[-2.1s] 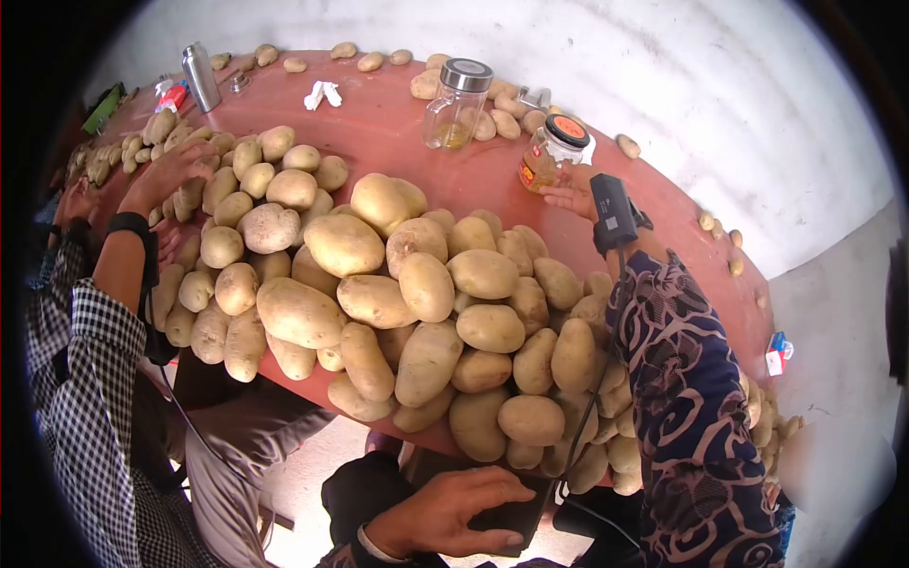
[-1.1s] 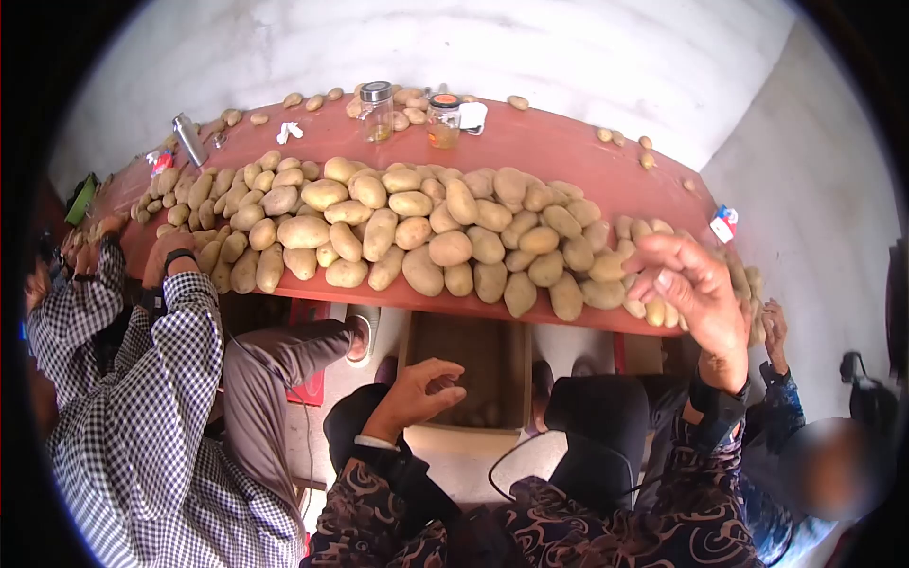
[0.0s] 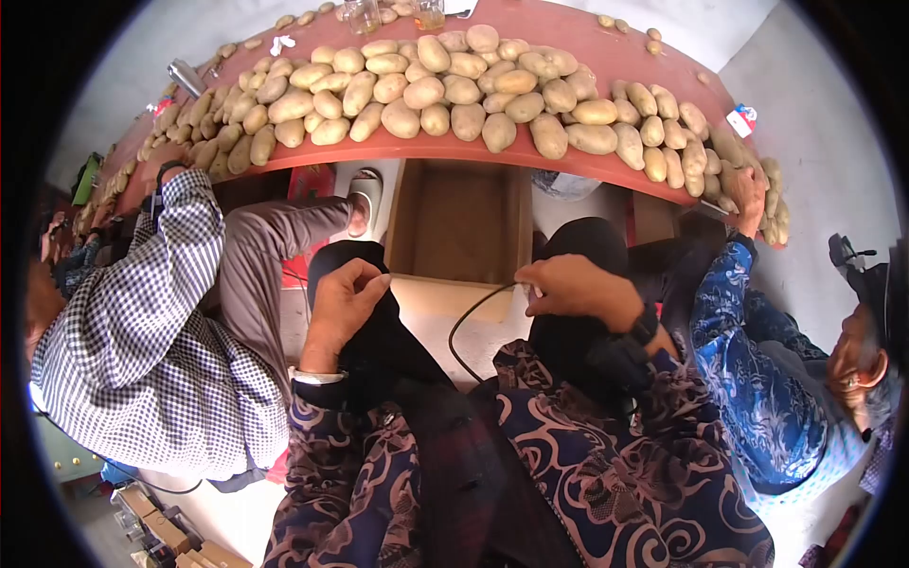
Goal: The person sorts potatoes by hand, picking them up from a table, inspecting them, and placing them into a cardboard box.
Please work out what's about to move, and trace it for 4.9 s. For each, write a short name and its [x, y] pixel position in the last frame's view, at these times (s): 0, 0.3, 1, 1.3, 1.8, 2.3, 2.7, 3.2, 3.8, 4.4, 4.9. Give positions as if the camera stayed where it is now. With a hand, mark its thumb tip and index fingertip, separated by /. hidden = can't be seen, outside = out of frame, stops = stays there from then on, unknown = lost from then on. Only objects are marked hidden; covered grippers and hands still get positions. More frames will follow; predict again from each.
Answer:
right hand: [533, 303]/[531, 280] [558, 280]/[549, 266] [693, 254]/[690, 246] [630, 251]/[633, 233] [602, 271]/[591, 253] [629, 237]/[620, 224] [590, 164]/[588, 159] [494, 212]/[499, 205] [486, 219]/[486, 211] [502, 225]/[503, 214] [512, 220]/[512, 210]

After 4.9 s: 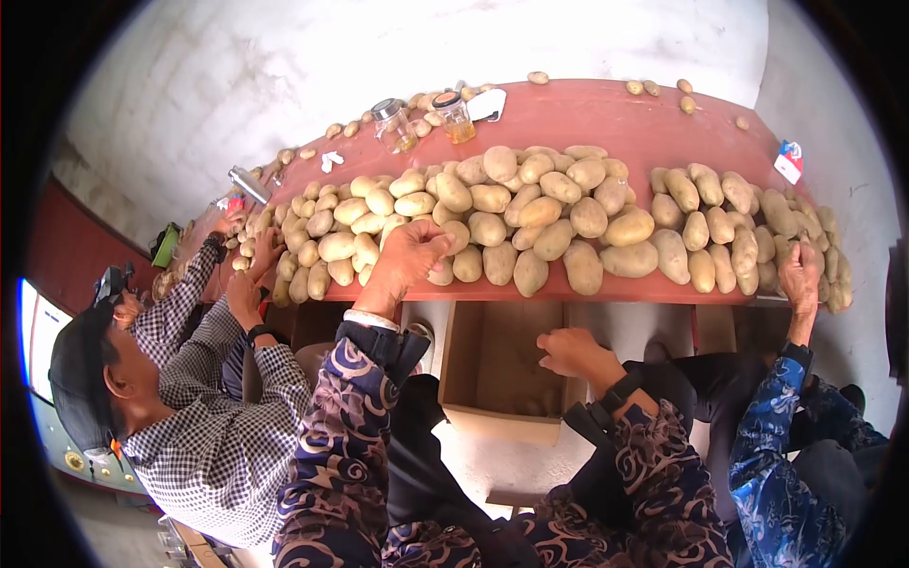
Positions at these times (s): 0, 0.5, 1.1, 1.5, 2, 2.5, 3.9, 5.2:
long pale potato: [453, 192] [453, 192] [452, 186] [457, 215] [486, 355] hidden hidden hidden
golden oval potato: [540, 213] [540, 213] [540, 213] [540, 213] [540, 213] [540, 213] [529, 206] [479, 382]
left hand: [452, 239]/[448, 246] [449, 199]/[431, 192] [465, 193]/[437, 178] [459, 216]/[451, 203] [490, 354]/[484, 338] [482, 279]/[475, 268] [540, 219]/[533, 190] [496, 360]/[494, 359]
right hand: [546, 363]/[547, 351] [546, 360]/[549, 350] [545, 359]/[546, 346] [536, 350]/[539, 338] [537, 355]/[540, 342] [539, 360]/[542, 346] [546, 352]/[546, 340] [555, 341]/[561, 331]

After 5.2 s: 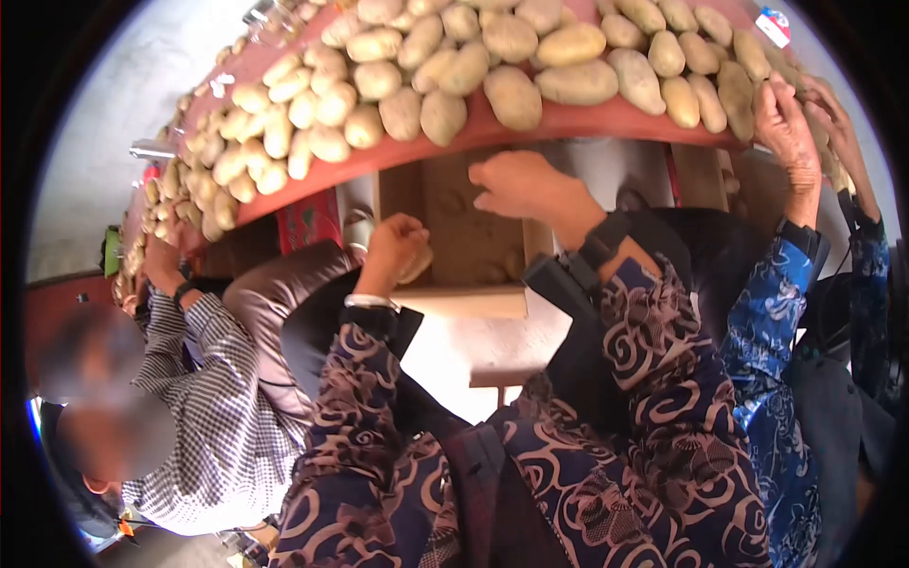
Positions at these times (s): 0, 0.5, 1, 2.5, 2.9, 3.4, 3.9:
large greenish-yellow potato: hidden hidden hidden [483, 216] [467, 167] [471, 176] [460, 192]
left hand: [425, 235]/[422, 234] [423, 242]/[415, 237] [468, 225]/[467, 224] [475, 213]/[481, 207] [443, 165]/[474, 155] [438, 186]/[474, 186] [450, 217]/[478, 223]
right hand: [484, 203]/[491, 189] [498, 195]/[499, 178] [508, 203]/[510, 187] [501, 203]/[505, 188] [455, 186]/[479, 159] [467, 196]/[482, 166] [464, 210]/[468, 181]

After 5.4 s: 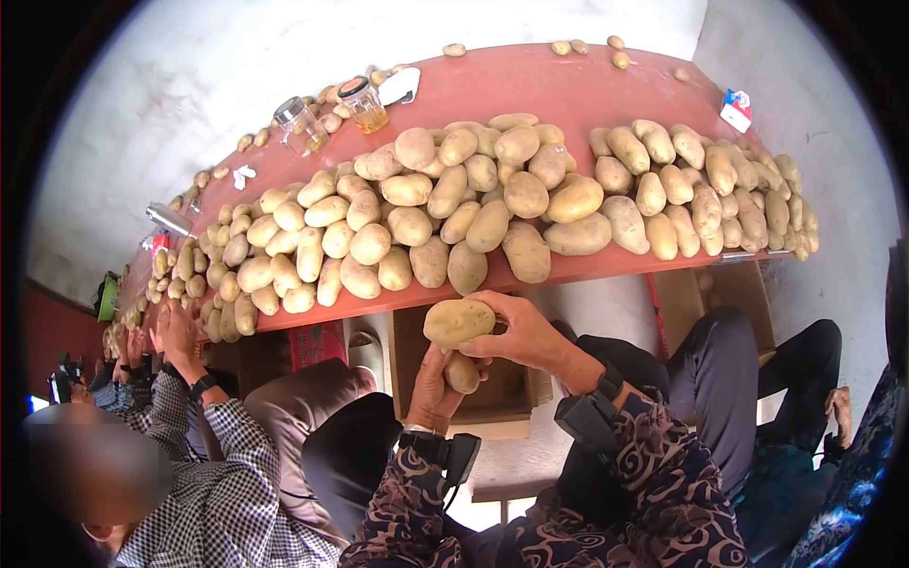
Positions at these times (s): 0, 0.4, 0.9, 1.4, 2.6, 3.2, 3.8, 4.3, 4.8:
large greenish-yellow potato: [459, 322] [527, 250] [547, 242] [528, 244] [491, 225] stops
tan oval potato: hidden [438, 254] [477, 180] stops
oblong yellow potato: [462, 373] [426, 305] [457, 225] [467, 309] [370, 187] stops
small rounded potato: hidden hidden hidden hidden hidden [287, 251] [260, 249] [284, 246] [296, 214]
left hand: [446, 344]/[466, 328] [419, 258]/[434, 256] [469, 182]/[462, 193] [480, 250]/[485, 273] [365, 179]/[351, 188] [265, 239]/[277, 236] [274, 242]/[252, 236] [285, 243]/[265, 237] [440, 312]/[438, 309]
right hand: [467, 354]/[459, 311] [534, 280]/[528, 245] [568, 258]/[557, 238] [535, 268]/[536, 233] [481, 327]/[474, 286] [483, 331]/[475, 292] [478, 343]/[470, 308] [479, 339]/[469, 306] [508, 352]/[505, 329]

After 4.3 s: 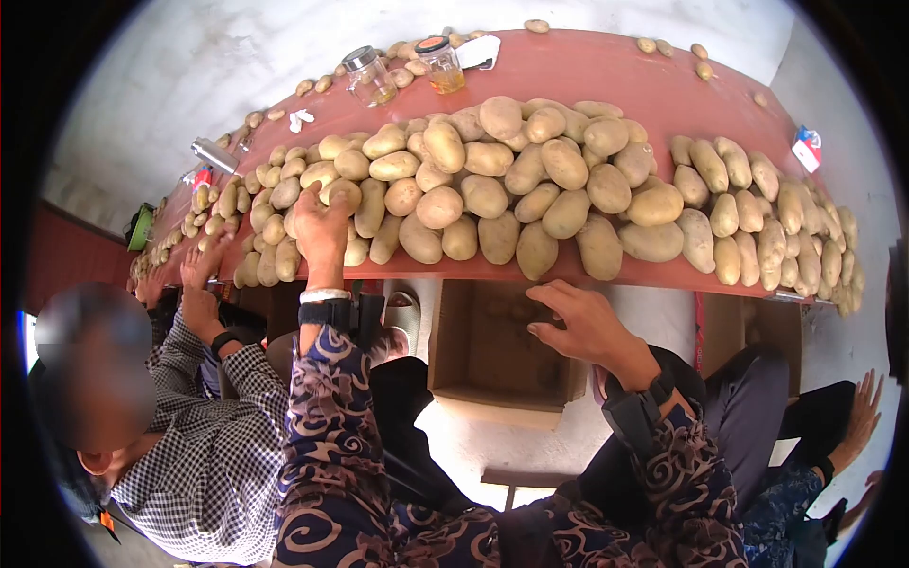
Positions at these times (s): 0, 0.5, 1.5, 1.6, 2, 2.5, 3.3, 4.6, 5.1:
open cardboard box: [503, 349] [503, 349] [503, 349] [503, 349] [503, 349] [488, 340] [487, 337] [486, 332] [499, 340]
small rounded potato: [341, 196] [360, 165] [360, 165] [360, 165] hidden hidden hidden hidden hidden
left hand: [343, 193]/[322, 185] [500, 292]/[497, 288] [514, 297]/[505, 302] [520, 298]/[510, 303] [553, 370]/[547, 369] [533, 404]/[535, 397] [535, 405]/[530, 400] [540, 402]/[542, 394] [533, 412]/[534, 401]
right hand: [538, 329]/[534, 293] [561, 346]/[561, 322] [574, 322]/[582, 301] [572, 324]/[581, 305] [574, 334]/[581, 319] [567, 338]/[572, 324] [564, 343]/[567, 333] [565, 350]/[562, 341] [563, 345]/[568, 335]

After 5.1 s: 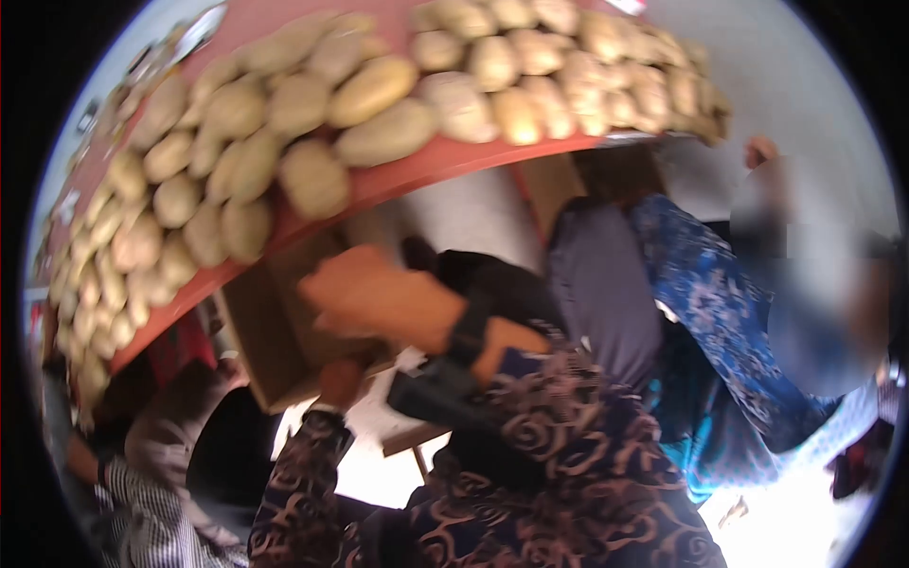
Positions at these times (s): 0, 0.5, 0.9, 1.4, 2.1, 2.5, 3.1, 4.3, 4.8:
right hand: [330, 320]/[333, 303] [339, 351]/[357, 331] [331, 351]/[341, 327] [331, 340]/[335, 312] [233, 405]/[208, 291] [322, 377]/[296, 333] [344, 348]/[335, 313] [369, 346]/[337, 308] [365, 332]/[335, 297]

